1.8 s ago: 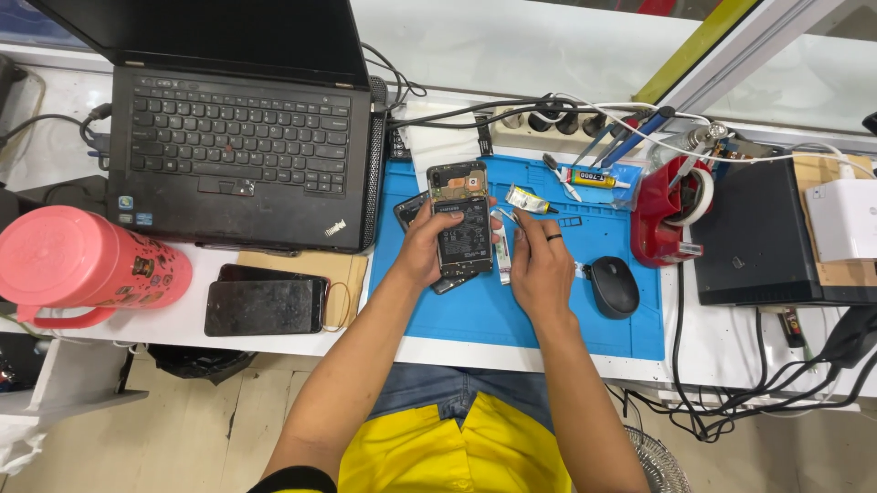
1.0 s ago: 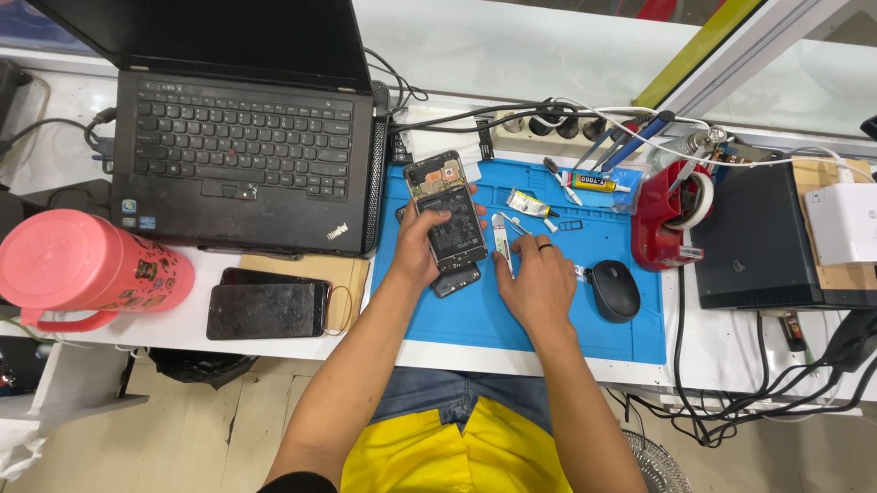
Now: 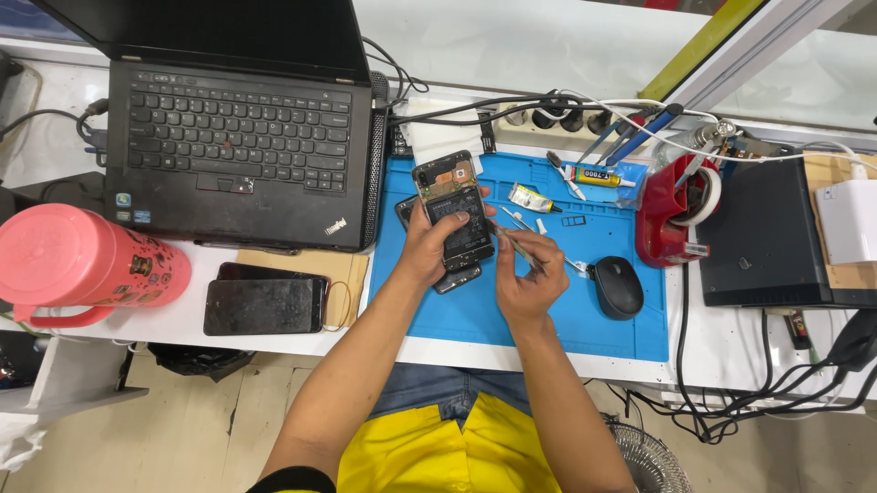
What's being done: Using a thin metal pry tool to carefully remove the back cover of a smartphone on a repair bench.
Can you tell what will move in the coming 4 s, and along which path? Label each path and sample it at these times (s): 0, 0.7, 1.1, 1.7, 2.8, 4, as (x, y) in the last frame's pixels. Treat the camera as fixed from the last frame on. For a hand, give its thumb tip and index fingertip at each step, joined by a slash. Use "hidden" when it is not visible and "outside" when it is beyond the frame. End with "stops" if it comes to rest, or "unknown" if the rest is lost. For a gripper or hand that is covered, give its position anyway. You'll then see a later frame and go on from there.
opened smartphone with exposed battery: (454, 210) (449, 207) (444, 202) (511, 227) (463, 216) (464, 216)
thin flat metal pry tool: (518, 248) (522, 249) (523, 250) (581, 212) (537, 239) (534, 239)
left hand: (471, 214)/(464, 182) (460, 206)/(463, 175) (444, 200)/(447, 165) (455, 211)/(480, 208) (482, 211)/(480, 192) (481, 205)/(486, 194)
right hand: (507, 233)/(519, 244) (514, 233)/(520, 242) (523, 235)/(505, 223) (545, 202)/(544, 205) (517, 224)/(520, 215) (510, 221)/(507, 212)

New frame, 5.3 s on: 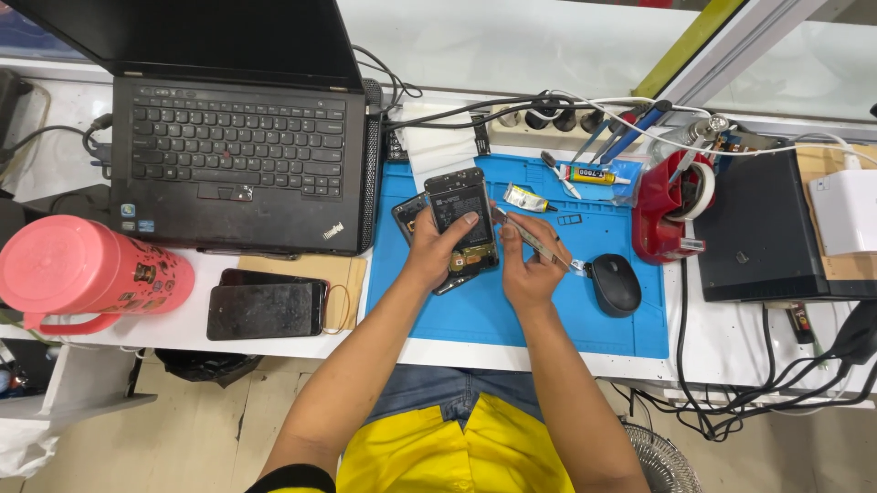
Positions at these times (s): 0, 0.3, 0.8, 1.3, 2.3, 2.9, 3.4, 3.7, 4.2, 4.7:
opened smartphone with exposed battery: (462, 222) (469, 228) (456, 222) (450, 221) (466, 231) (440, 199) (490, 207) (507, 251) (485, 229) (484, 229)
thin flat metal pry tool: (529, 237) (530, 239) (560, 234) (548, 222) (529, 243) (523, 226) (571, 224) (571, 224) (528, 240) (537, 238)
left hand: (480, 212)/(484, 201) (490, 222)/(494, 209) (470, 207)/(474, 193) (463, 206)/(465, 191) (480, 215)/(485, 206) (422, 186)/(433, 166) (454, 206)/(462, 188) (498, 249)/(504, 229) (488, 225)/(497, 206) (485, 228)/(495, 206)
right hand: (514, 223)/(510, 215) (510, 225)/(510, 218) (541, 221)/(533, 218) (525, 213)/(524, 203) (511, 227)/(513, 216) (500, 223)/(490, 214) (536, 207)/(537, 222) (528, 205)/(531, 219) (490, 224)/(517, 213) (528, 216)/(518, 217)

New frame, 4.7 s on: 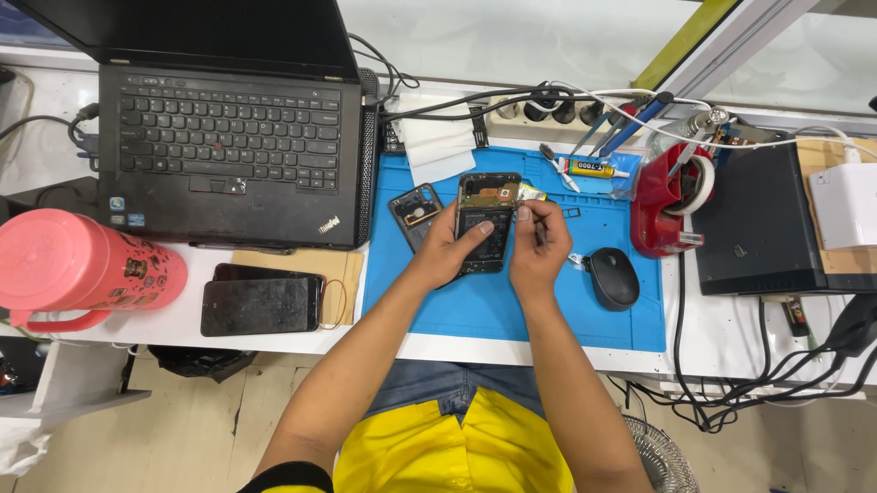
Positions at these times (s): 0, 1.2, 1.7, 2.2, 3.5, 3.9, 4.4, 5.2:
opened smartphone with exposed battery: (484, 222) (476, 216) (476, 215) (469, 211) (489, 225) (493, 228) stops
thin flat metal pry tool: (537, 230) (535, 210) (537, 205) (514, 228) hidden (515, 243) stops
left hand: (485, 220)/(494, 198) (479, 216)/(485, 189) (480, 215)/(485, 194) (471, 210)/(475, 186) (496, 227)/(501, 184) (496, 232)/(502, 191) (491, 228)/(494, 187) (502, 237)/(502, 179)
right hand: (529, 209)/(518, 209) (553, 211)/(531, 186) (535, 207)/(530, 179) (511, 233)/(509, 215) (539, 224)/(539, 198) (554, 216)/(567, 178) (540, 225)/(526, 210) (527, 232)/(524, 219)

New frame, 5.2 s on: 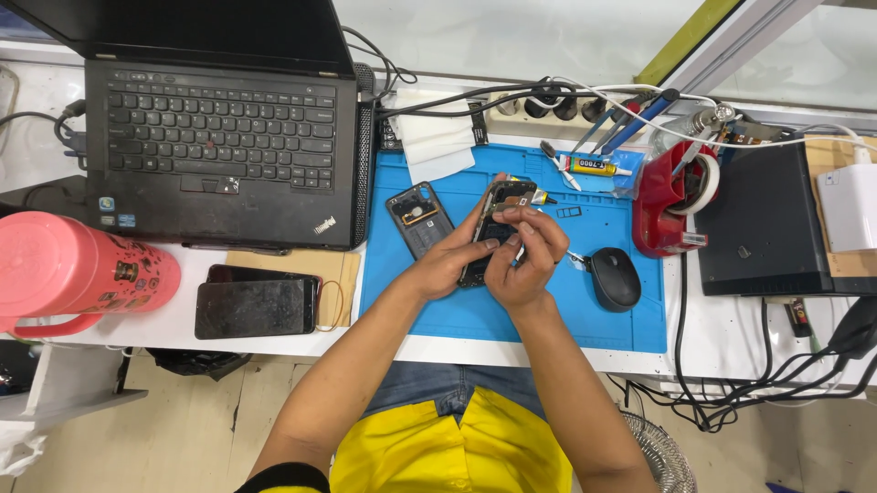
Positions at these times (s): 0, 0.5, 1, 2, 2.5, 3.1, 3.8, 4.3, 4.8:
opened smartphone with exposed battery: (496, 230) (492, 241) (484, 227) stops
left hand: (501, 240)/(502, 180) (501, 238)/(509, 186) (481, 221)/(490, 168) (468, 210)/(488, 170) (466, 209)/(486, 168) (470, 215)/(490, 174) (461, 209)/(479, 166) stops
right hand: (527, 234)/(524, 223) (533, 224)/(526, 206) (511, 223)/(479, 209) (510, 233)/(464, 220) (533, 230)/(526, 216) (506, 224)/(500, 221) (509, 228)/(496, 219) stops

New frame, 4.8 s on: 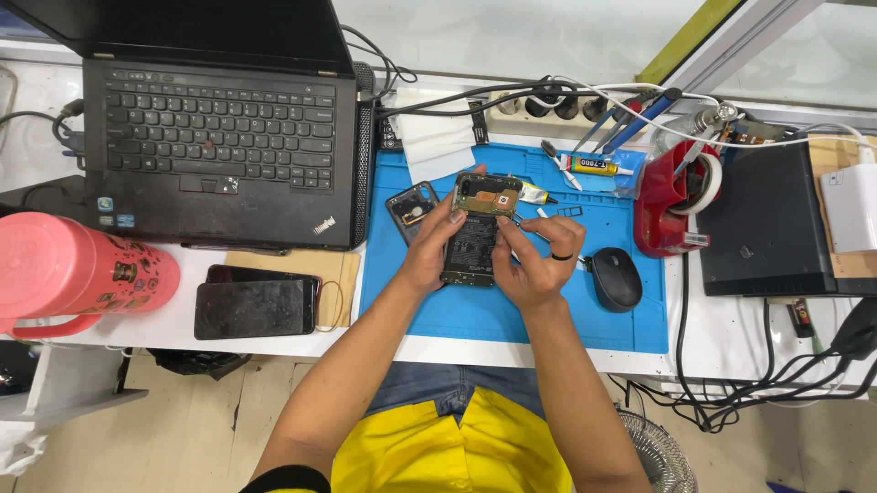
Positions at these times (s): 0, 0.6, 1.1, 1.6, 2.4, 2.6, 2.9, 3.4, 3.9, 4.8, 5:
opened smartphone with exposed battery: (478, 229) (479, 229) (478, 229) (472, 223) (459, 210) (458, 208) (454, 208) (454, 200) (450, 195) (503, 246) (493, 225)
thin flat metal pry tool: (514, 248) (514, 248) (514, 248) (514, 248) (514, 248) (512, 245) (521, 228) (544, 217) (548, 225) (546, 180) (592, 172)
left hand: (459, 208)/(478, 167) (463, 209)/(482, 166) (462, 206)/(481, 167) (453, 200)/(468, 163) (451, 204)/(444, 162) (453, 201)/(448, 157) (448, 202)/(444, 161) (461, 213)/(466, 186) (442, 196)/(452, 164) (506, 270)/(523, 229) (491, 230)/(505, 196)
right hand: (514, 226)/(496, 221) (514, 228)/(498, 221) (515, 229)/(496, 221) (528, 230)/(527, 211) (559, 199)/(545, 198) (514, 256)/(522, 239) (523, 242)/(532, 217) (531, 212)/(543, 210) (525, 228)/(531, 225) (499, 213)/(516, 194) (579, 181)/(564, 169)

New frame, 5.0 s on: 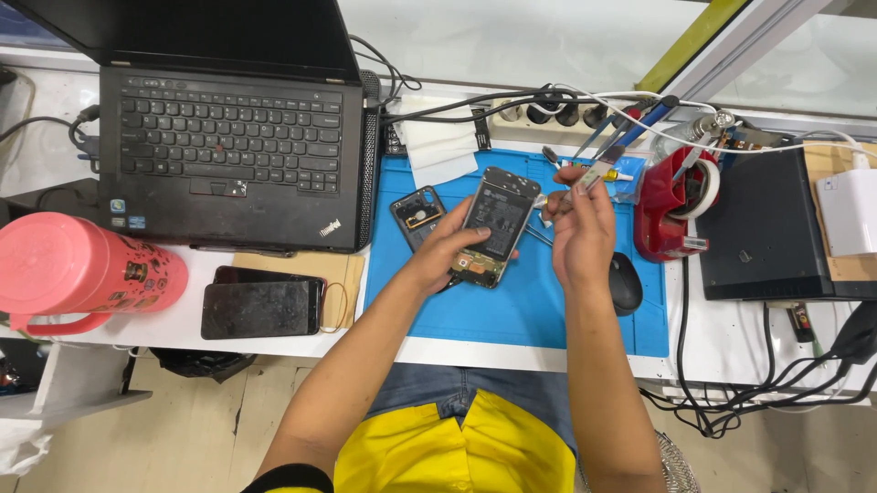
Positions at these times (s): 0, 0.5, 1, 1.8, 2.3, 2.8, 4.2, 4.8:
opened smartphone with exposed battery: (495, 227) (486, 220) (485, 221) (482, 219) (483, 219) (481, 224) (463, 224) (471, 220)
thin flat metal pry tool: (592, 175) (786, 91) (742, 95) (733, 112) (730, 119) (644, 163) (538, 224) (542, 224)
left hand: (493, 232)/(507, 199) (483, 215)/(489, 185) (484, 217)/(490, 183) (479, 216)/(485, 183) (478, 217)/(485, 181) (487, 225)/(488, 186) (449, 195)/(475, 191) (457, 192)/(480, 202)
right hand: (579, 185)/(564, 173) (771, 85)/(774, 75) (735, 108)/(743, 110) (734, 119)/(742, 124) (734, 124)/(733, 114) (640, 164)/(636, 157) (507, 232)/(508, 223) (511, 223)/(514, 215)

